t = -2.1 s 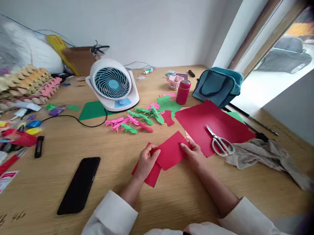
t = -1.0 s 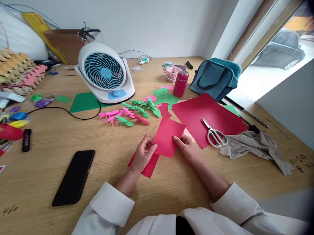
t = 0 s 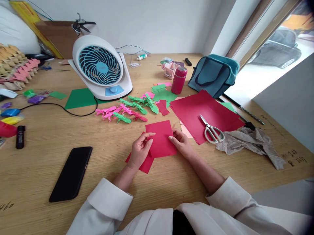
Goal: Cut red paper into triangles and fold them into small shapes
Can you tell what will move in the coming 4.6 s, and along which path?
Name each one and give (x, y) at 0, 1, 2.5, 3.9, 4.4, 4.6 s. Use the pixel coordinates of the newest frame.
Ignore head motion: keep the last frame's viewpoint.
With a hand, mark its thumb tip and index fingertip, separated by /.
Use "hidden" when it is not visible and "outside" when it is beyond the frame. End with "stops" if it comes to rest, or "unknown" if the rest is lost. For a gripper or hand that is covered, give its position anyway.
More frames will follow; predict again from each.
small red paper sheet: (161, 138) (153, 141) (160, 137) (160, 135) (157, 145) (157, 146)
left hand: (152, 140)/(154, 134) (137, 134)/(145, 130) (152, 144)/(151, 144) (146, 145)/(153, 139) (149, 139)/(153, 132) (151, 140)/(153, 136)
right hand: (170, 136)/(167, 133) (170, 139)/(168, 140) (172, 134)/(171, 134) (168, 140)/(166, 137) (163, 150)/(162, 147) (163, 152)/(161, 148)

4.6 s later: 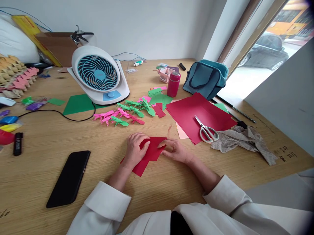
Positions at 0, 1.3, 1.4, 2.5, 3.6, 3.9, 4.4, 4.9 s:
small red paper sheet: (154, 148) (154, 155) (154, 155) (156, 152) (156, 151) (157, 150) (158, 148) (158, 147)
left hand: (148, 141)/(150, 138) (150, 144)/(152, 144) (148, 144)/(152, 145) (155, 147)/(155, 148) (152, 144)/(151, 149) (152, 144)/(150, 149) (153, 145)/(150, 150) (154, 148)/(151, 152)
right hand: (159, 152)/(158, 149) (163, 156)/(161, 152) (164, 158)/(162, 154) (159, 156)/(164, 155) (162, 147)/(166, 149) (163, 145)/(167, 146) (165, 142)/(166, 135) (165, 139)/(163, 137)

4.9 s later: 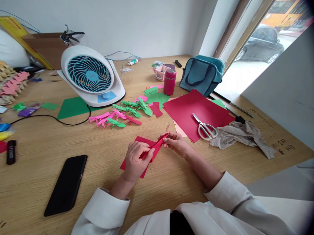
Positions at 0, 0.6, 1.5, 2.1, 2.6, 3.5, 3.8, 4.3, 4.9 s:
left hand: (152, 149)/(149, 153) (152, 150)/(149, 154) (151, 149)/(148, 153) (150, 149)/(148, 153) (150, 148)/(148, 153) (149, 148)/(147, 153) (149, 148)/(147, 152) (148, 147)/(147, 150) (146, 144)/(144, 147)
right hand: (163, 139)/(161, 137) (165, 136)/(166, 135) (167, 135)/(166, 135) (167, 135)/(167, 136) (168, 135)/(167, 135) (168, 135)/(169, 136) (168, 135)/(169, 136) (168, 134)/(169, 136) (165, 138)/(167, 138)

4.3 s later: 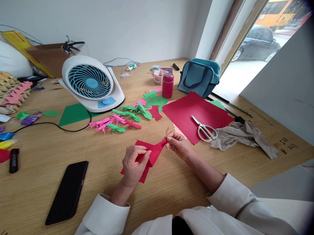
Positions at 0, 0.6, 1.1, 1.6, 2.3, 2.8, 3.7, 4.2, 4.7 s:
small red paper sheet: (155, 152) (151, 152) (160, 167) (165, 172) (165, 173) (167, 170) (161, 169) stops
left hand: (148, 151)/(147, 154) (145, 148)/(144, 151) (156, 158)/(154, 161) (162, 163)/(161, 162) (161, 164)/(162, 165) (168, 176)/(164, 172) (169, 186)/(170, 171) (171, 190)/(170, 171) (173, 191)/(171, 170)
right hand: (168, 138)/(168, 139) (164, 141)/(166, 141) (177, 160)/(172, 162) (182, 165)/(176, 166) (183, 167)/(176, 168) (181, 172)/(174, 174) (177, 173)/(169, 171) (180, 174)/(171, 170) (181, 178)/(172, 169)

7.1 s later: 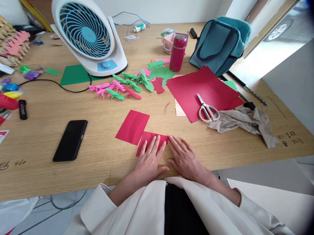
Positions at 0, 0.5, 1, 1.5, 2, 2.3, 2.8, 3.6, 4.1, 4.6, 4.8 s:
small red paper sheet: (153, 142) (154, 140) (153, 142) (152, 142) (152, 147) (151, 155) (150, 166) (153, 164) (153, 147) (147, 125) (149, 121)
left hand: (170, 168)/(165, 142) (165, 170)/(161, 145) (157, 179)/(152, 152) (151, 177)/(148, 155) (150, 176)/(150, 159) (151, 179)/(151, 165) (148, 180)/(150, 176) (150, 169)/(153, 165) (148, 149)/(150, 152) (134, 126)/(138, 129) (136, 120)/(139, 123)
right hand: (170, 158)/(168, 142) (169, 157)/(168, 142) (167, 158)/(168, 142) (169, 154)/(171, 139) (167, 161)/(164, 144) (165, 180)/(163, 157) (165, 181)/(160, 173) (166, 169)/(161, 167) (159, 150)/(160, 152) (159, 124)/(159, 125) (161, 115)/(162, 118)

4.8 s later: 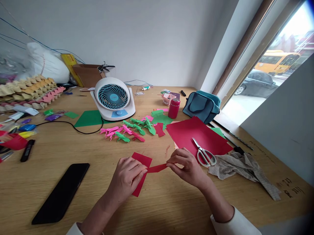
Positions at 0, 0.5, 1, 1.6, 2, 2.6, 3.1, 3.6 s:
small red paper sheet: (156, 168) (163, 167) (162, 165) (165, 161) (162, 160) (155, 165) stops
left hand: (145, 168)/(147, 170) (149, 168)/(150, 173) (147, 169)/(149, 171) (142, 165)/(148, 162) (146, 165)/(146, 154) (149, 163)/(145, 167) (150, 164)/(145, 167) (155, 170)/(149, 176)
right hand: (168, 164)/(168, 165) (173, 155)/(176, 159) (170, 158)/(168, 156) (165, 161)/(162, 161) (170, 160)/(164, 157) (168, 167)/(157, 166) (160, 165)/(156, 165) (159, 167)/(156, 168)

